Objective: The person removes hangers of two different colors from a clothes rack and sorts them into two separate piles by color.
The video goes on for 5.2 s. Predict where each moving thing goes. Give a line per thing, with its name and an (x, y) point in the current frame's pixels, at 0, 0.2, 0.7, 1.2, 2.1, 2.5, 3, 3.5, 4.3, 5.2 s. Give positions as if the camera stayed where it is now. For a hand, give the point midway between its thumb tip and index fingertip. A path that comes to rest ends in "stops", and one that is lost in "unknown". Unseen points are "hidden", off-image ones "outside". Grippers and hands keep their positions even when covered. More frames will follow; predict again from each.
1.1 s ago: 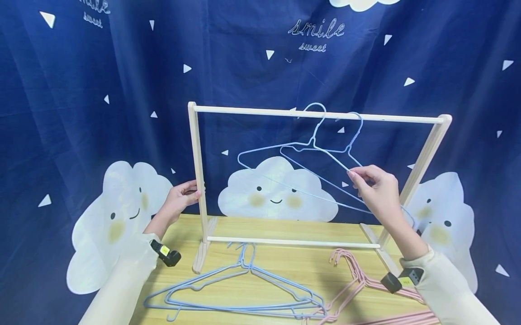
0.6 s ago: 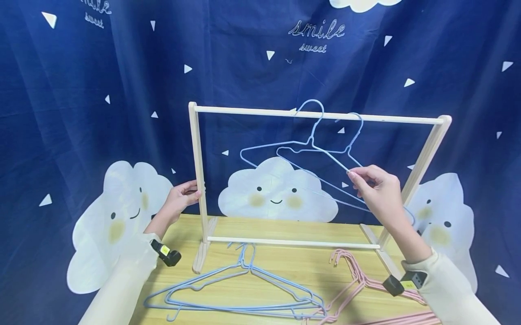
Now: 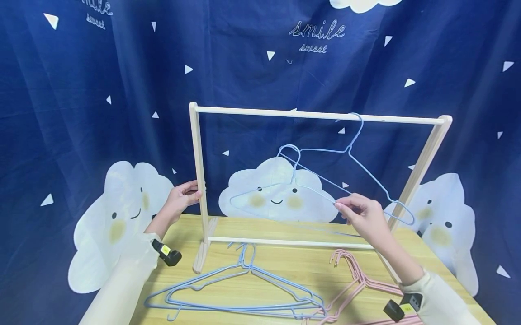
light blue wire hanger: (291, 200) (288, 209) (278, 231) (267, 251) (251, 273) (251, 276) (252, 277) (252, 277) (250, 283) (249, 286)
right hand: (335, 207) (331, 216) (320, 237) (307, 255) (291, 273) (289, 275) (287, 274) (289, 280) (287, 287) (290, 289)

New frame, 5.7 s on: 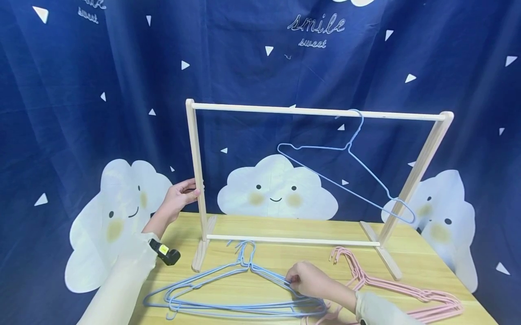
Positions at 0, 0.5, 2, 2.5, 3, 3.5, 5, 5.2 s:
blue notched wire hanger: (347, 167) (347, 167) (347, 167) (347, 167) (348, 167) (346, 158) (289, 211) (283, 219)
right hand: (288, 289) (289, 271) (383, 182) (383, 189) (385, 188) (386, 181) (331, 223) (326, 229)

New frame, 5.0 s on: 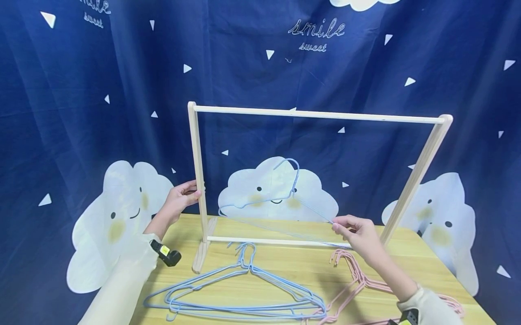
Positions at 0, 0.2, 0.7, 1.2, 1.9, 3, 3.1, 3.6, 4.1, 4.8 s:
blue notched wire hanger: (289, 213) (283, 220) (272, 238) (260, 257) (251, 274) (248, 282) (248, 282) (247, 286) stops
right hand: (332, 225) (326, 231) (313, 247) (302, 260) (293, 274) (289, 280) (288, 280) (286, 284) (286, 289) (285, 294)

